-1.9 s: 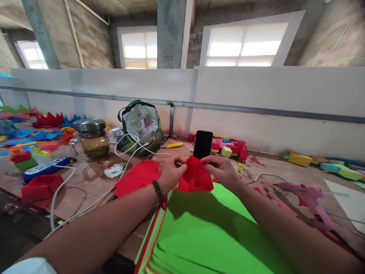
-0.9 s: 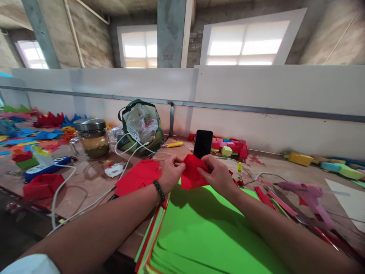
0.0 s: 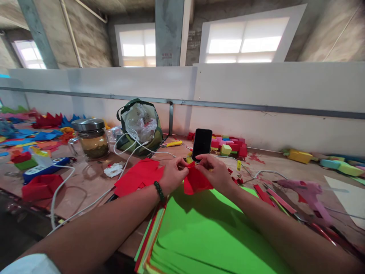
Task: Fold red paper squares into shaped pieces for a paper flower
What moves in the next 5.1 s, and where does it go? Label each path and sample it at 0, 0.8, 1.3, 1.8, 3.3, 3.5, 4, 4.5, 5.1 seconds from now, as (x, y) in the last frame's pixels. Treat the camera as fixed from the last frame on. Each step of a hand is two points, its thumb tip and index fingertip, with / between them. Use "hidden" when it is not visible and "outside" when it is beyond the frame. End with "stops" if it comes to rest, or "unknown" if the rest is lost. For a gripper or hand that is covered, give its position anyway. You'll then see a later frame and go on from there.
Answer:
red paper piece: (196, 178) (195, 182) (193, 186) (196, 183) (190, 180) (192, 184) (192, 181) (196, 185) (198, 179)
left hand: (187, 170)/(188, 168) (190, 170)/(189, 171) (187, 171)/(192, 170) (191, 171)/(197, 167) (188, 166)/(191, 166) (188, 169)/(193, 169) (185, 165)/(193, 162) (194, 170)/(196, 170) (191, 161)/(193, 169)
right hand: (197, 165)/(196, 161) (197, 170)/(193, 166) (200, 172)/(195, 169) (201, 168)/(199, 170) (196, 168)/(197, 168) (199, 172)/(197, 169) (200, 177)/(196, 166) (200, 169)/(195, 169) (203, 168)/(202, 172)

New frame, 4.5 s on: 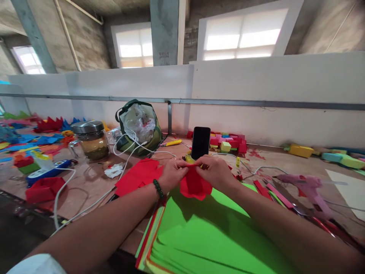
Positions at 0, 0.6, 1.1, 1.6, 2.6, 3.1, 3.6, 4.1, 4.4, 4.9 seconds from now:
red paper piece: (195, 183) (196, 177) (190, 187) (196, 160) (188, 186) (195, 193) (197, 196) (195, 195) (197, 194) (198, 160)
left hand: (193, 168)/(195, 168) (189, 160)/(192, 167) (196, 167)/(196, 165) (202, 181)/(197, 164) (193, 169)/(195, 171) unknown
right hand: (199, 167)/(194, 167) (202, 166)/(201, 170) (199, 170)/(198, 171) (201, 158)/(203, 160) (202, 178)/(204, 181) (199, 180)/(203, 184) (200, 177)/(201, 177) (197, 176)/(198, 172) (198, 175)/(196, 175) (202, 157)/(205, 159)

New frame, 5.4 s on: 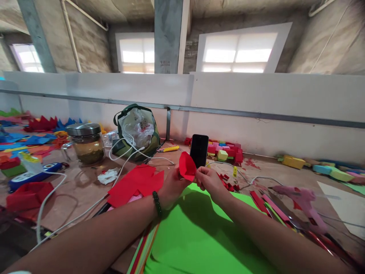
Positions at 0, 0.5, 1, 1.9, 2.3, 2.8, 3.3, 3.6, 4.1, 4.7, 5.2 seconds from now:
red paper piece: (188, 167) (187, 171) (187, 167) (196, 165) (194, 173) (193, 187) (192, 188) (191, 188) (193, 192) (191, 189) (190, 184)
left hand: (200, 178)/(194, 175) (198, 182)/(194, 170) (199, 184)/(195, 175) (196, 177)/(188, 159) (184, 180)/(192, 178) (182, 190)/(187, 192) (178, 186)/(184, 181) (178, 184)/(181, 181) (182, 187)/(185, 186) (183, 188)/(186, 184) (183, 185)/(187, 183)
right hand: (193, 173)/(197, 177) (191, 176)/(199, 181) (190, 180)/(195, 178) (189, 175)/(195, 177) (194, 171)/(194, 163) (199, 180)/(192, 177) (202, 183)/(192, 183) (199, 185)/(189, 184) (199, 185)/(191, 184) (192, 180)/(188, 173) (192, 186)/(188, 175)

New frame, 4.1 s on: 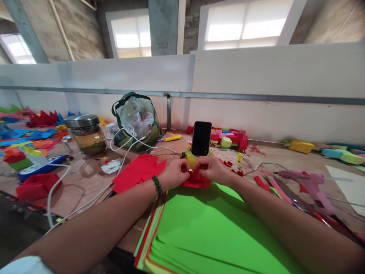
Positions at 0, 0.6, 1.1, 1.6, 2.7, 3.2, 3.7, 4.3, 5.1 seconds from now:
red paper piece: (196, 179) (194, 176) (193, 172) (193, 174) (192, 175) (190, 165) (187, 165) (190, 169) (189, 167)
left hand: (185, 175)/(188, 173) (187, 175)/(189, 172) (186, 173)/(190, 171) (190, 171)/(193, 169) (188, 173)/(191, 170) (185, 167)/(189, 159) (186, 167)/(189, 162) (192, 171)/(194, 168) (190, 168)/(193, 167)
right hand: (202, 172)/(194, 172) (195, 168)/(191, 160) (195, 173)/(191, 162) (199, 169)/(194, 166) (196, 170)/(190, 161) (194, 168)/(195, 163) (191, 161)/(190, 164) (190, 162)/(192, 167) (195, 168)/(194, 166)

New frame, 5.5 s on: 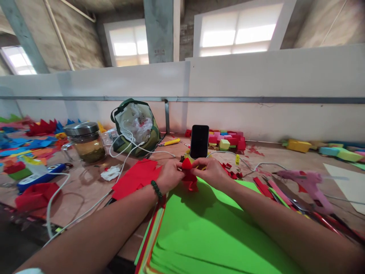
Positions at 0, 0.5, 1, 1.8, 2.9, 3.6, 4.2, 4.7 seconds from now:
red paper piece: (189, 174) (187, 166) (190, 173) (193, 174) (192, 175) (192, 183) (192, 176) (192, 174)
left hand: (188, 174)/(192, 172) (186, 162)/(187, 163) (192, 170)/(191, 172) (192, 172)/(190, 159) (187, 175)/(192, 175) (188, 178)/(191, 178) (188, 162)/(194, 168) (195, 162)/(200, 165)
right hand: (191, 170)/(189, 170) (194, 162)/(194, 161) (191, 167)/(190, 164) (195, 171)/(191, 168) (195, 172)/(188, 172) (188, 176)/(190, 176) (190, 168)/(192, 170) (199, 168)/(192, 169)

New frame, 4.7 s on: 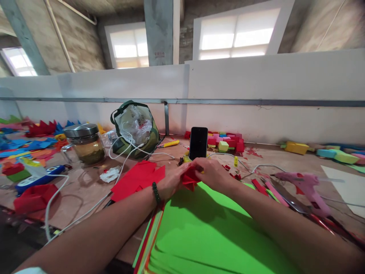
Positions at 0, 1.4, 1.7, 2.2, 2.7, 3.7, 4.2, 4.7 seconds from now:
red paper piece: (190, 176) (190, 165) (186, 167) (192, 169) (193, 172) (191, 170) (191, 171) (189, 176)
left hand: (194, 164)/(199, 167) (202, 175)/(195, 162) (185, 171)/(188, 165) (190, 172)/(188, 166) (197, 174)/(192, 170) (189, 170)/(187, 170) (190, 171)/(189, 169) (188, 172)/(189, 174)
right hand: (198, 170)/(191, 170) (197, 169)/(198, 167) (190, 170)/(195, 174) (193, 170)/(196, 168) (196, 171)/(196, 164) (198, 170)/(197, 164) (191, 170)/(191, 169) (190, 172)/(191, 163)

